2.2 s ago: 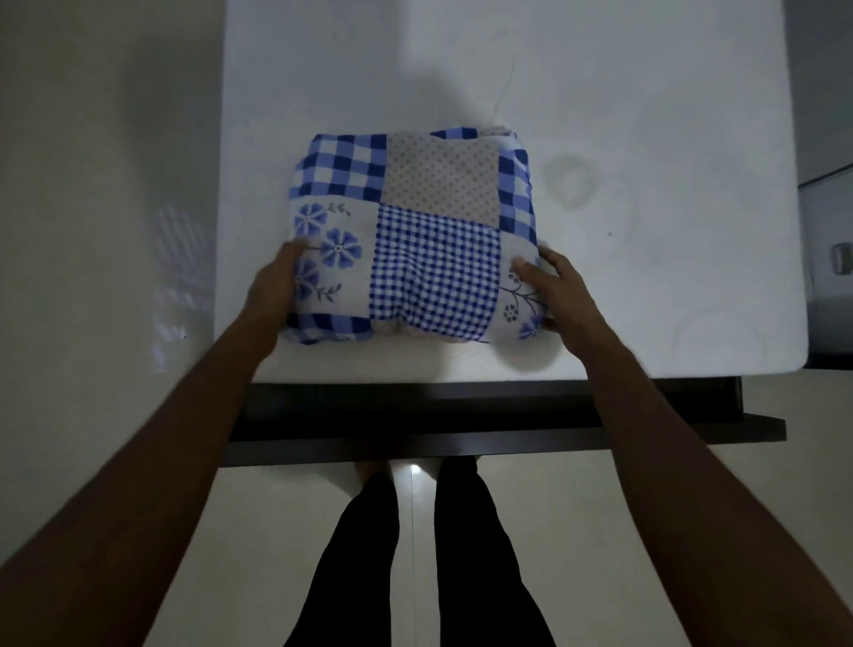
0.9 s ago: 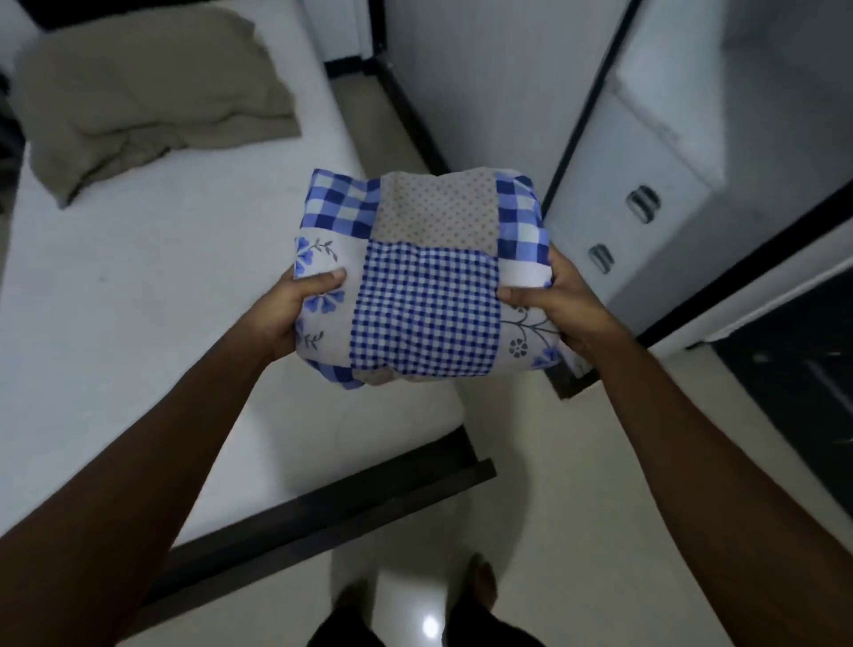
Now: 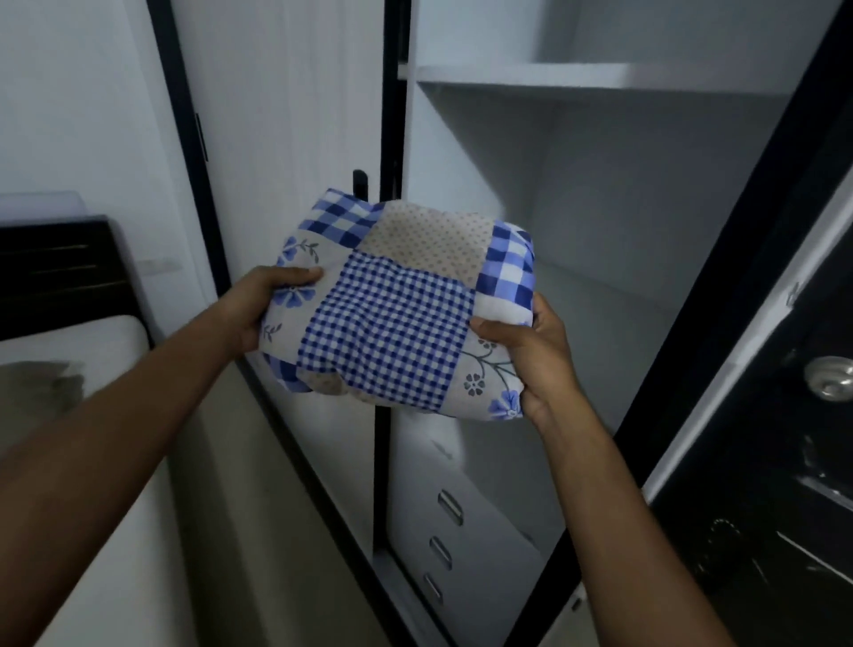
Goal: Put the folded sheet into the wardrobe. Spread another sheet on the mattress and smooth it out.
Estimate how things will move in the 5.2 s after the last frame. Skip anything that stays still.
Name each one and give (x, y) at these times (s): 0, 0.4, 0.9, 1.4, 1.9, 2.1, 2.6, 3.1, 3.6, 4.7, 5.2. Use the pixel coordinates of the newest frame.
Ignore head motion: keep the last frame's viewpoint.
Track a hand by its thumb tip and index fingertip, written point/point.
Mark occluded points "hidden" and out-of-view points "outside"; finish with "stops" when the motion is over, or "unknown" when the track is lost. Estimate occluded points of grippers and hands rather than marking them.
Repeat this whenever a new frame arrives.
blue checked patchwork sheet: (400, 307) (467, 290) (575, 302) (584, 341) (570, 331) (573, 324) (573, 324) hidden hidden hidden hidden
left hand: (327, 279)/(338, 274) (421, 222)/(421, 226) (490, 224)/(498, 231) (509, 252)/(513, 237) (486, 310)/(502, 289) (478, 332)/(483, 335) (449, 636)/(449, 642) outside unknown
right hand: (470, 327)/(491, 290) (531, 298)/(560, 269) (595, 274)/(605, 264) (578, 270)/(630, 254) (527, 311)/(578, 308) (511, 351)/(540, 344) outside outside unknown

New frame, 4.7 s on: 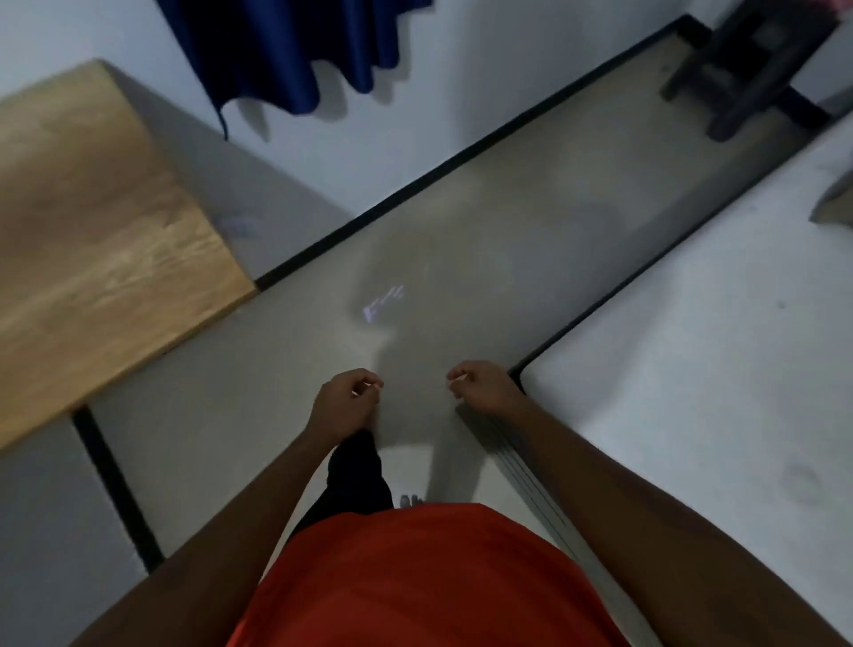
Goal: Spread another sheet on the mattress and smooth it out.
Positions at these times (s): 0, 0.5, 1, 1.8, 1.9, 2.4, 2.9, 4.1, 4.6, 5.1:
pink and red floral sheet: (840, 7) (840, 7) (840, 7) (840, 7) (840, 7) (840, 7) outside (848, 23) outside outside
left hand: (376, 392)/(384, 390) (446, 193)/(452, 197) (574, 82)/(581, 85) outside outside outside outside outside outside outside
right hand: (450, 387)/(448, 386) (515, 238)/(513, 243) (633, 138)/(630, 141) (818, 14)/(809, 22) (834, 15)/(824, 20) outside outside outside outside outside

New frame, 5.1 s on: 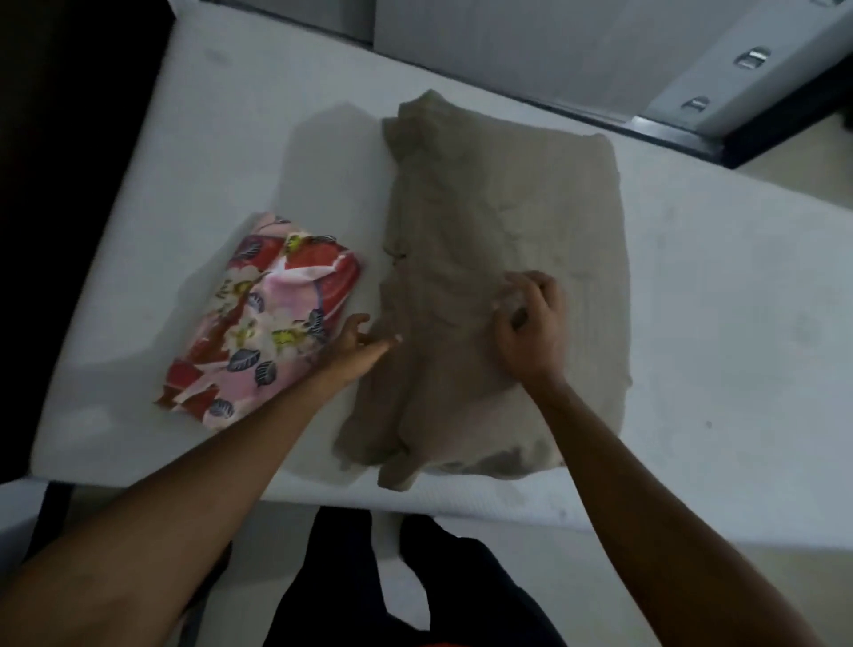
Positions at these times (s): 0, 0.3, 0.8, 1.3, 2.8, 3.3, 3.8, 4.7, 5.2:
olive-brown pillow: (496, 291) (505, 295) (640, 286) outside hidden hidden (695, 422) stops
pink and red floral sheet: (260, 320) (260, 320) (260, 320) hidden (277, 317) (321, 308) (324, 306) (335, 306) (333, 307)
left hand: (399, 337)/(371, 318) (448, 245)/(406, 248) (576, 247)/(607, 259) (852, 376)/(801, 345) (268, 338)/(255, 341) (421, 328)/(423, 319) (391, 385)/(367, 342) (321, 328)/(324, 332) (359, 349)/(345, 344)
right hand: (505, 310)/(512, 279) (604, 293)/(613, 298) (692, 323)/(681, 308) outside (294, 329)/(305, 316) (426, 280)/(409, 297) (402, 330)/(395, 326) (385, 347)/(394, 340) (383, 323)/(386, 332)

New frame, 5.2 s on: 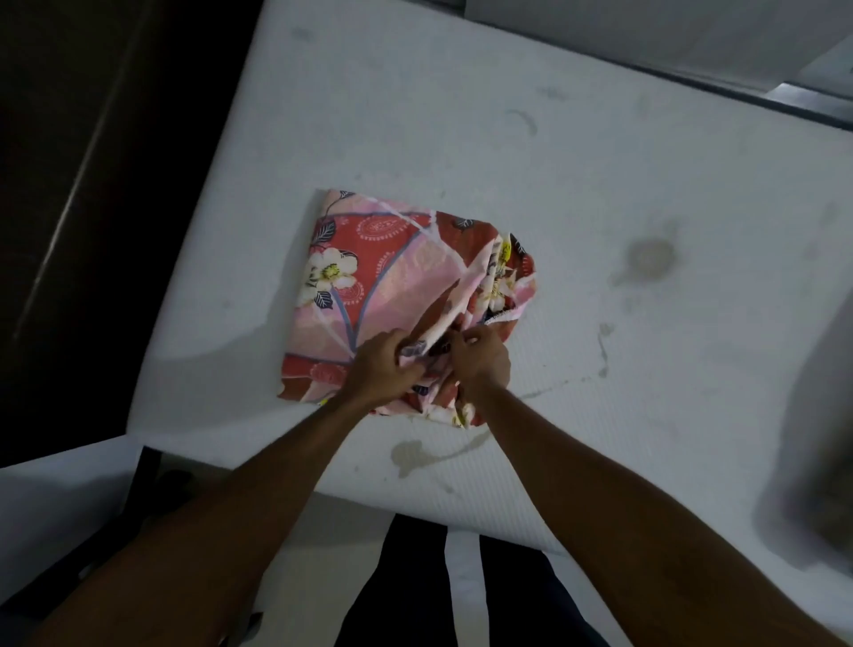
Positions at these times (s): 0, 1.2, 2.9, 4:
pink and red floral sheet: (403, 304) (415, 303) (398, 304) (331, 293)
left hand: (427, 357)/(412, 349) (466, 369)/(435, 323) (376, 303)/(366, 289) (356, 394)/(388, 327)
right hand: (454, 329)/(456, 339) (467, 332)/(463, 334) (371, 220)/(371, 239) (441, 364)/(476, 369)

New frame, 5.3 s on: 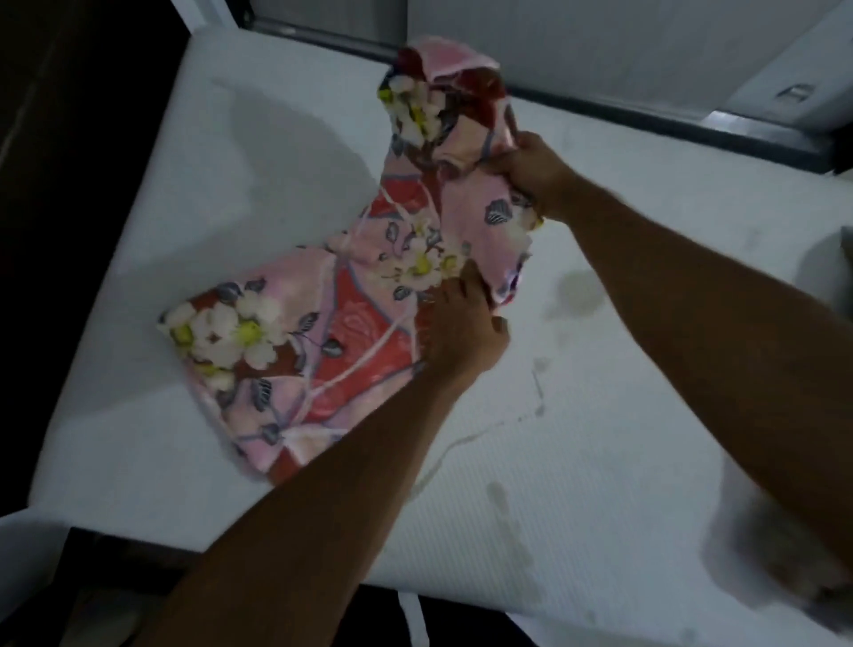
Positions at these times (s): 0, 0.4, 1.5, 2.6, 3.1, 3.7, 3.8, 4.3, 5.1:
pink and red floral sheet: (380, 280) (424, 271) (435, 292) (412, 290) (446, 317) (463, 384) (466, 381) (468, 389) (431, 371)
left hand: (494, 321)/(471, 272) (371, 322)/(356, 291) (310, 376)/(318, 371) (263, 360)/(264, 360) (319, 399)/(328, 393) (399, 555)/(401, 520) (436, 576)/(440, 537) (519, 575)/(494, 498) (310, 461)/(333, 433)
right hand: (483, 177)/(478, 165) (524, 274)/(544, 283) (461, 430)/(462, 414) (336, 437)/(336, 430) (483, 412)/(485, 395) (507, 586)/(515, 576) (515, 565)/(519, 552) (499, 521)/(494, 538) (409, 291)/(434, 290)

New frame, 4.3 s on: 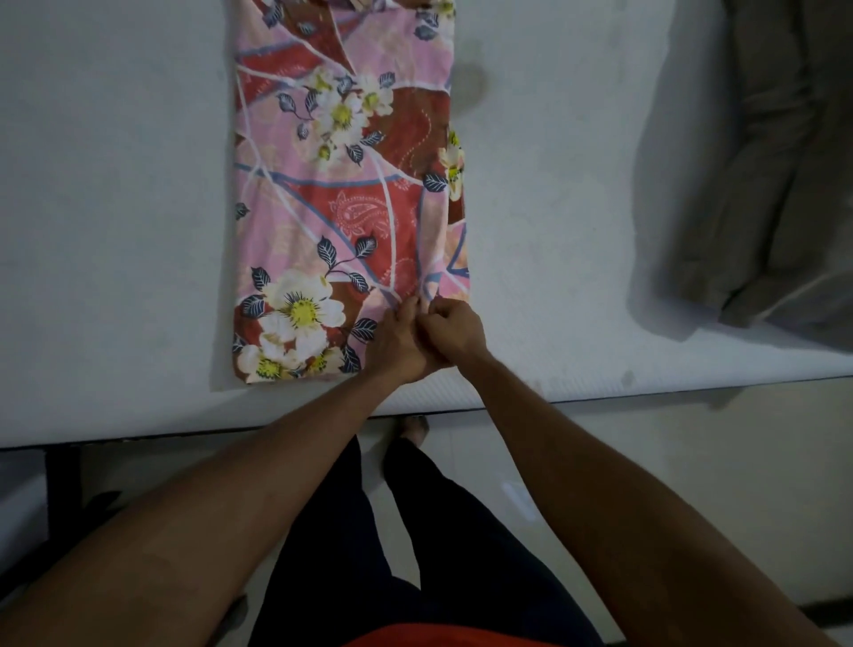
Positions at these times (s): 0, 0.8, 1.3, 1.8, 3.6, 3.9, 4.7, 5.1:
pink and red floral sheet: (349, 180) (310, 177) (184, 151) (197, 163) (228, 182) (82, 174) (137, 168) (203, 161)
left hand: (452, 353)/(418, 300) (188, 266)/(212, 245) (2, 370)/(2, 373) (222, 326)/(231, 308) (144, 224)/(139, 200) outside (226, 264)/(223, 253) (393, 249)/(352, 222)
right hand: (421, 311)/(422, 329) (254, 86)/(295, 99) (4, 240)/(23, 224) (345, 245)/(349, 234) (266, 86)/(273, 87) outside (352, 165)/(374, 152) (402, 113)/(432, 134)

